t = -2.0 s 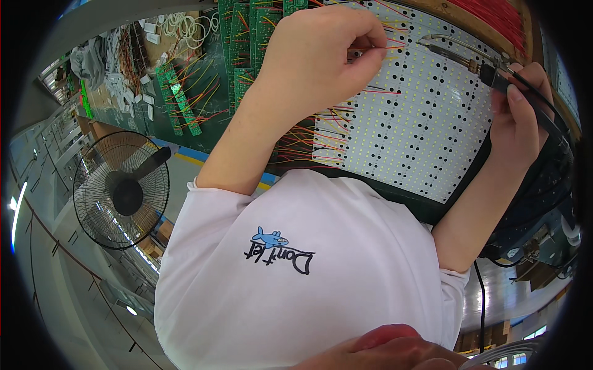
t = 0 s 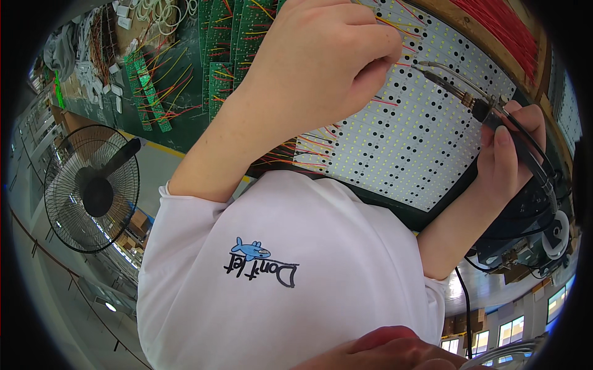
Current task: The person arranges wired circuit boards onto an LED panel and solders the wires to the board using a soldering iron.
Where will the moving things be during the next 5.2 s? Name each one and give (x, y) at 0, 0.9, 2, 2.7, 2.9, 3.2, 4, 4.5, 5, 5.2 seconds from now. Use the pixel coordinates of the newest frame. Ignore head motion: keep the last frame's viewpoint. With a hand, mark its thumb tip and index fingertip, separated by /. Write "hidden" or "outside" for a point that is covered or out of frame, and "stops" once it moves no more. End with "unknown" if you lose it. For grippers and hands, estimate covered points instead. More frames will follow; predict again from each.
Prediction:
soldering iron with solder feed tube: (486, 114) (500, 115) (498, 108) (500, 119) (502, 120) (500, 121) (486, 116) (494, 121) stops
left hand: (385, 63)/(392, 54) (353, 64)/(351, 57) (336, 97)/(346, 97) (374, 80)/(368, 71) (384, 75)/(376, 68) (387, 66)/(378, 56) (386, 64)/(374, 59) (388, 63)/(378, 60) (387, 78)/(383, 66) (387, 74)/(383, 62)
right hand: (501, 132)/(507, 123) (519, 129)/(519, 118) (515, 123)/(519, 106) (517, 137)/(520, 121) (517, 134)/(520, 124) (515, 139)/(518, 131) (500, 133)/(504, 126) (513, 143)/(515, 128) (507, 140)/(511, 134) (507, 140)/(513, 130)

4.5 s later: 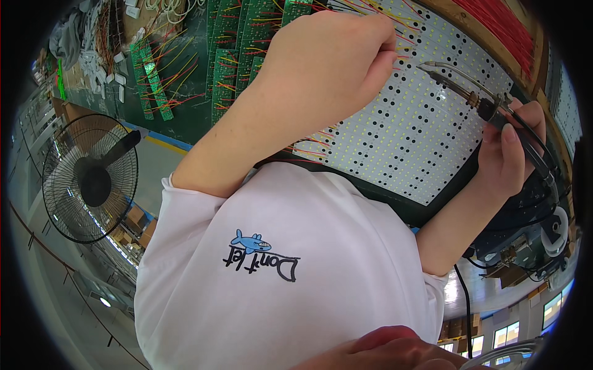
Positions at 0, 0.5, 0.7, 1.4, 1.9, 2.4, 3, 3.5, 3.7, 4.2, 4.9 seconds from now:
soldering iron with solder feed tube: (491, 113) (490, 113) (491, 115) (480, 113) (479, 113) (496, 113) (498, 101) (508, 101) stops
left hand: (388, 55)/(378, 52) (387, 70)/(383, 58) (387, 66)/(383, 54) (393, 65)/(390, 59) (388, 65)/(384, 54) (380, 62)/(381, 52) (295, 6)/(276, 6) outside outside outside (318, 21)/(318, 20)
right hand: (510, 133)/(512, 120) (504, 131)/(508, 126) (504, 130)/(511, 123) (495, 128)/(499, 119) (495, 128)/(500, 119) (513, 135)/(516, 120) (512, 108)/(515, 109) (521, 108)/(522, 110) (521, 108)/(522, 108) (524, 107)/(525, 105) (525, 109)/(525, 111)

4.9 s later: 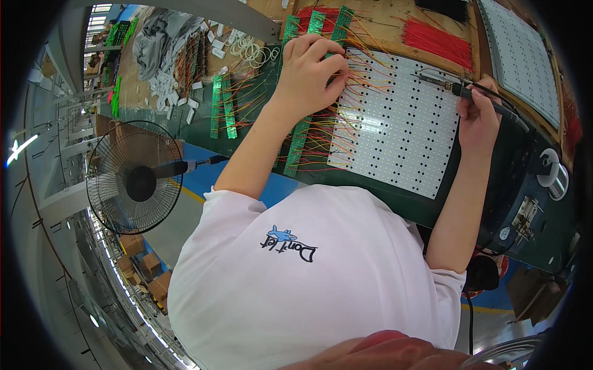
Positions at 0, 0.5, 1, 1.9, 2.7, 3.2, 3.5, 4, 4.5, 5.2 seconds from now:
soldering iron with solder feed tube: (462, 91) (466, 90) (467, 91) (472, 87) (487, 86) (496, 94) (489, 97) (484, 98) (483, 97) (487, 101)
green circuit board strip with wires: (216, 107) (216, 107) (216, 107) (216, 107) (165, 92) (325, 117) (318, 125) (320, 114) stops
left hand: (340, 74)/(340, 72) (333, 58)/(338, 45) (336, 51)/(332, 40) (315, 54)/(311, 40) (180, 99)/(176, 101) (328, 108)/(323, 92) (321, 116)/(322, 100) (320, 105)/(316, 90) (344, 68)/(349, 54) (357, 70)/(353, 61)
right hand: (473, 91)/(475, 93) (476, 91)/(477, 92) (477, 91)/(477, 91) (488, 91)/(484, 86) (492, 84)/(494, 83) (495, 90)/(499, 91) (494, 97)/(495, 99) (490, 97)/(489, 99) (488, 96)/(489, 98) (494, 100)/(492, 99)

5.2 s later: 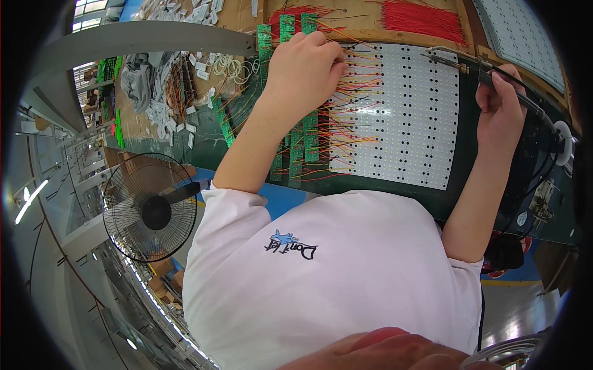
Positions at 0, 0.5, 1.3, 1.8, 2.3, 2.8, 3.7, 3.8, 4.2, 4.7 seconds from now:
soldering iron with solder feed tube: (487, 77) (488, 77) (485, 81) (459, 100) (445, 102) (439, 102) (437, 101) (437, 100) (437, 100) (445, 99)
green circuit board strip with wires: (310, 122) (311, 125) (310, 136) (311, 146) (308, 147) stops
left hand: (341, 67)/(336, 58) (343, 75)/(344, 70) (346, 96)/(355, 95) (359, 89)/(353, 89) (352, 94)/(344, 99) stops
right hand: (494, 74)/(492, 74) (495, 75)/(491, 71) (492, 78)/(489, 78) (469, 97)/(472, 96) (451, 102)/(461, 99) (447, 104)/(457, 103) (445, 102)/(456, 101) (444, 104)/(455, 100) (444, 104)/(455, 100) (455, 102)/(462, 95)

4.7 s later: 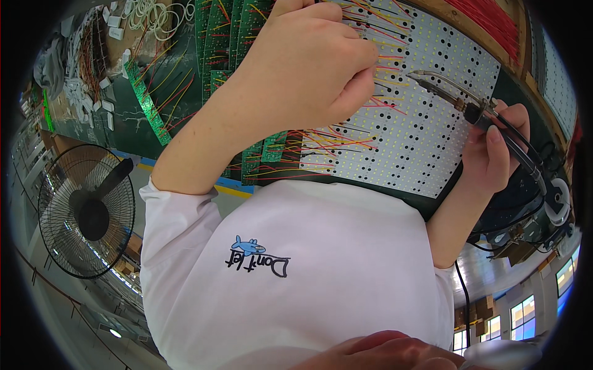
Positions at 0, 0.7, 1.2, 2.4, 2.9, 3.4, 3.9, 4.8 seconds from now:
left hand: (363, 73)/(346, 70) (361, 89)/(371, 78) (350, 59)/(360, 54) (359, 92)/(374, 89) (366, 74)/(377, 65) (367, 94)/(373, 85) (380, 77)/(375, 71) (379, 73)/(379, 67)
right hand: (493, 131)/(498, 121) (501, 134)/(503, 122) (498, 132)/(500, 121) (500, 138)/(502, 127) (496, 139)/(499, 131) (497, 140)/(500, 131) (490, 139)/(496, 130) (483, 134)/(488, 128)

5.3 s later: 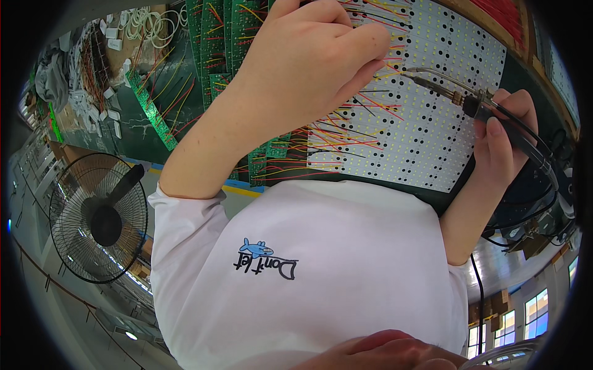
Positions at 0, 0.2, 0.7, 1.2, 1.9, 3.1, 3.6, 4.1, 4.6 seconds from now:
soldering iron with solder feed tube: (477, 109) (489, 112) (499, 107) (501, 104) (503, 102) (502, 99) (501, 100) (502, 98) (493, 116)
green circuit board strip with wires: (277, 147) (277, 147) (277, 147) (278, 140) (281, 133) (279, 137) (280, 142) (283, 131) (280, 147)
right hand: (491, 120)/(498, 114) (505, 126)/(506, 115) (512, 121)/(514, 114) (514, 118)/(514, 109) (517, 117)/(515, 101) (517, 112)/(513, 97) (517, 109)/(513, 95) (519, 111)/(516, 98) (511, 128)/(512, 120)

